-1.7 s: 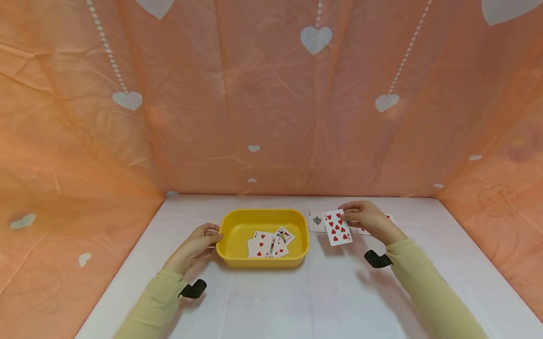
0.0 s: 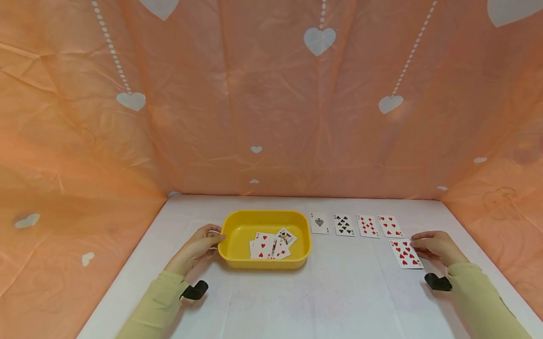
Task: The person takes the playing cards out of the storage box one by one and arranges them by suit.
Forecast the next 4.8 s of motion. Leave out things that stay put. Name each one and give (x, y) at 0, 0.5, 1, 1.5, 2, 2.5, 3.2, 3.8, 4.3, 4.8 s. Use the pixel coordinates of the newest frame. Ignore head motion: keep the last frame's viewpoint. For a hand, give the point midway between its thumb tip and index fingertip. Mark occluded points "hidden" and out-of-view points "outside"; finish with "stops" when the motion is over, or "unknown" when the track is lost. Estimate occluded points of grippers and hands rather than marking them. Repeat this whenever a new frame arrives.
right hand: (409, 243) (408, 243) (410, 240) (374, 207) (308, 195) (266, 206) (260, 227) (262, 235) (266, 232) (267, 233)

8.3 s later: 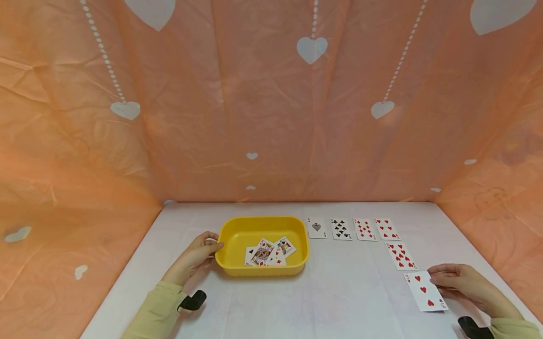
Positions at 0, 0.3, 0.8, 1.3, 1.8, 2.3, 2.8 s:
right hand: (426, 279) (424, 278) (423, 278) (426, 276) (391, 235) (308, 209) (264, 221)

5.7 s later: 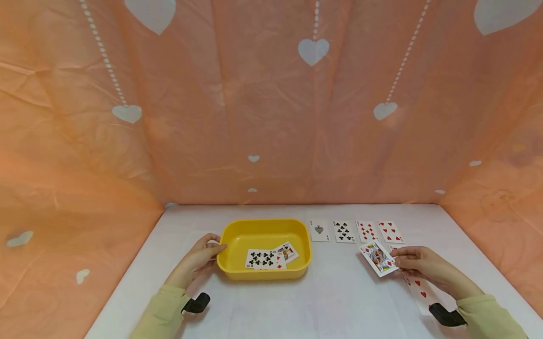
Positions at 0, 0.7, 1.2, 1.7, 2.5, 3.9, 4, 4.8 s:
right hand: (388, 261) (390, 266) (391, 267) (393, 267) (341, 219) (259, 241) (259, 242) (259, 252)

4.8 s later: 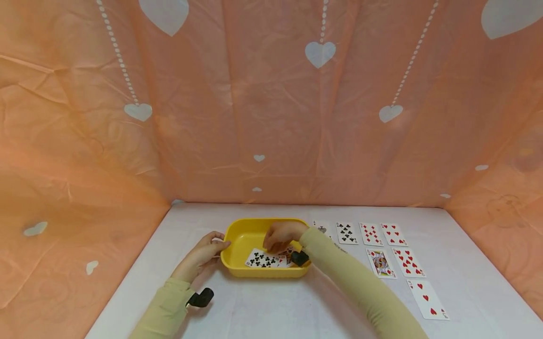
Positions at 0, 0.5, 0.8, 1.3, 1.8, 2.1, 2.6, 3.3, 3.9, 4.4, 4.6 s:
nine of clubs card: (261, 259) (259, 261) (262, 259) (276, 241) (291, 229) (315, 228) (353, 250) (357, 258) (357, 260) (358, 252) (358, 252)
right hand: (262, 250) (259, 257) (265, 254) (277, 235) (294, 224) (321, 225) (359, 252) (363, 262) (367, 262) (353, 240) (330, 230)

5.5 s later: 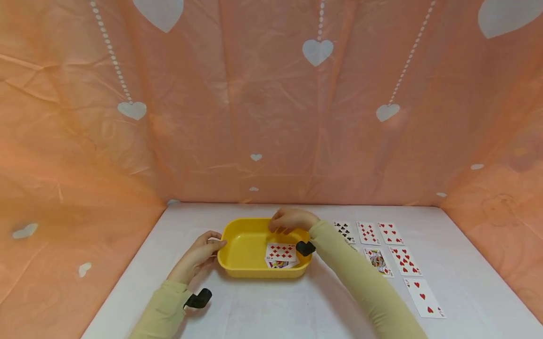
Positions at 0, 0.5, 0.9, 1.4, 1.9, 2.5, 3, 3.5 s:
ten of diamonds card: (281, 252) (281, 252) (277, 260) (274, 260) (274, 259) (271, 262) (267, 259) hidden
right hand: (266, 230) (272, 239) (272, 247) (273, 252) (277, 255) (275, 256) (272, 251) unknown

